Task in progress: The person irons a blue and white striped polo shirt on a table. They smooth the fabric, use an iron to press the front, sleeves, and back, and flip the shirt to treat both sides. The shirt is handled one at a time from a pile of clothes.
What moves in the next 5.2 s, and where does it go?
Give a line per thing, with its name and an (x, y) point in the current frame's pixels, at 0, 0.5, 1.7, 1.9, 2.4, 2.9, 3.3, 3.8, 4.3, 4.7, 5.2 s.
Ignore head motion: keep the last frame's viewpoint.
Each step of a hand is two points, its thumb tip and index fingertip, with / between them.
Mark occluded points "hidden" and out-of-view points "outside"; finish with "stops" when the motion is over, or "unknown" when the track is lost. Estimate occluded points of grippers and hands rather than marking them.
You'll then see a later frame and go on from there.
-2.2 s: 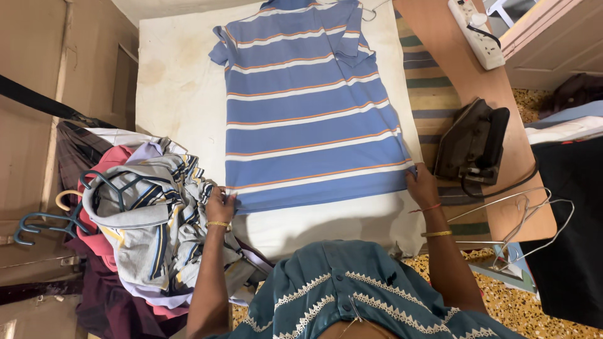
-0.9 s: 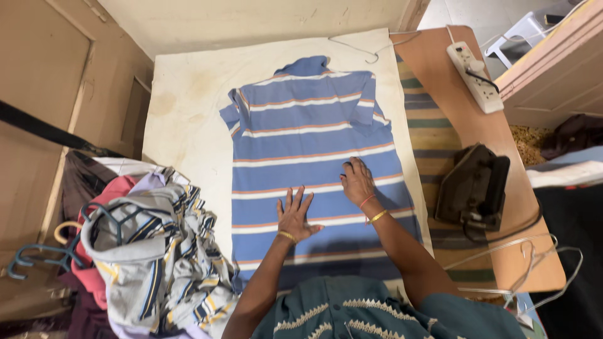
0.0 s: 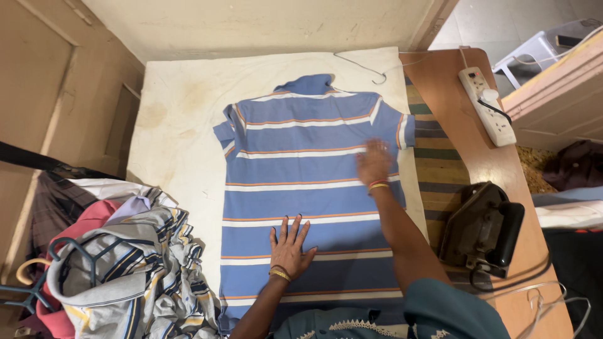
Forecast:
blue striped polo shirt: (309, 193) (303, 186) (304, 180) (306, 182) (305, 179) (304, 180) (303, 180) (308, 178) stops
left hand: (314, 251)/(307, 224) (232, 178)/(228, 174) (239, 160)/(236, 146) (227, 157)/(209, 142) (318, 183)/(309, 165) stops
right hand: (356, 157)/(369, 142) (307, 181)/(311, 162) (308, 175)/(313, 157) (309, 175)/(314, 157) (366, 148)/(373, 140) (368, 142)/(369, 137) (353, 149)/(363, 132) (376, 131)/(377, 125) (395, 112)/(404, 102) (373, 136)/(378, 133) (378, 138)/(384, 132)

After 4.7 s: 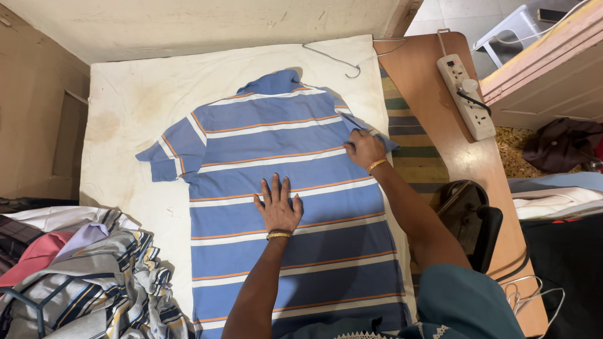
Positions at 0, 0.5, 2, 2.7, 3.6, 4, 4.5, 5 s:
blue striped polo shirt: (283, 190) (284, 190) (289, 194) (284, 201) (290, 209) (290, 205) (283, 215) (288, 213)
dark electric iron: (469, 224) (469, 224) (469, 224) (469, 224) (469, 224) (460, 224) (443, 241) (366, 279)
left hand: (296, 197)/(286, 179) (296, 198)/(286, 181) (235, 230)/(224, 213) (194, 287)/(186, 292) (318, 302)/(312, 276) (315, 303)/(310, 275) (316, 307)/(309, 279) (308, 301)/(304, 277)
right hand: (351, 140)/(357, 136) (358, 142)/(363, 135) (358, 224)/(376, 204) (354, 277)/(361, 253) (366, 284)/(378, 261) (473, 218)/(486, 211) (443, 227)/(458, 211) (357, 269)/(371, 260)

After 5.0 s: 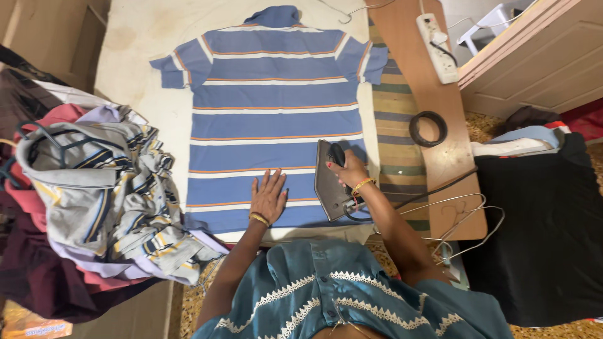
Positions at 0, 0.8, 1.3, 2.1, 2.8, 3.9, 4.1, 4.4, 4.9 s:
blue striped polo shirt: (277, 115) (271, 111) (268, 114) (266, 115) (272, 117) (268, 112) (264, 115) stops
dark electric iron: (334, 179) (338, 182) (321, 184) (293, 171) (278, 182) (235, 143) (224, 164) (215, 162) (221, 195)
left hand: (285, 193)/(283, 175) (233, 189)/(223, 173) (207, 192)/(194, 180) (205, 194)/(192, 181) (194, 166)/(175, 163) (178, 181)/(176, 182) (182, 186)/(170, 185) (188, 209)/(169, 187) (185, 205)/(165, 189)
right hand: (328, 164)/(340, 162) (336, 168)/(346, 165) (312, 173)/(325, 159) (288, 161)/(293, 144) (271, 182)/(268, 166) (221, 141)/(223, 129) (218, 164)/(211, 153) (208, 156)/(203, 148) (213, 194)/(208, 185)

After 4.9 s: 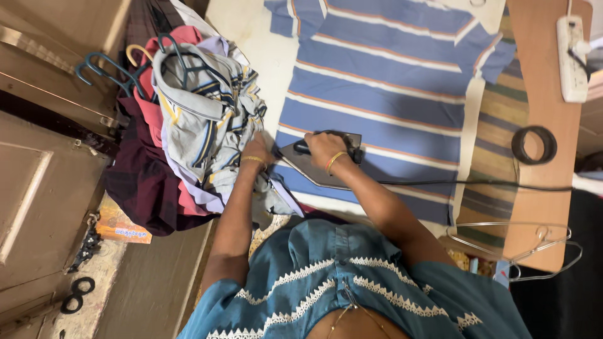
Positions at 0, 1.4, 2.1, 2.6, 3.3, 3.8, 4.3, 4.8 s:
blue striped polo shirt: (377, 92) (383, 95) (374, 100) (372, 96) (376, 102) (381, 95) (376, 100) (375, 105)
dark electric iron: (320, 158) (425, 135) (433, 116) (434, 90) (383, 86) (359, 79) (351, 76) (352, 72)
left hand: (274, 158)/(259, 137) (330, 151)/(326, 129) (304, 83)/(289, 78) (298, 73)/(290, 72) (300, 71)/(293, 77) (287, 95)/(280, 81) (289, 72)/(283, 77) (287, 54)/(284, 57)
right hand: (316, 156)/(312, 146) (427, 129)/(434, 114) (430, 112)/(435, 98) (436, 79)/(442, 68) (379, 83)/(379, 71) (354, 75)/(354, 63) (345, 74)/(344, 63) (344, 67)/(344, 53)

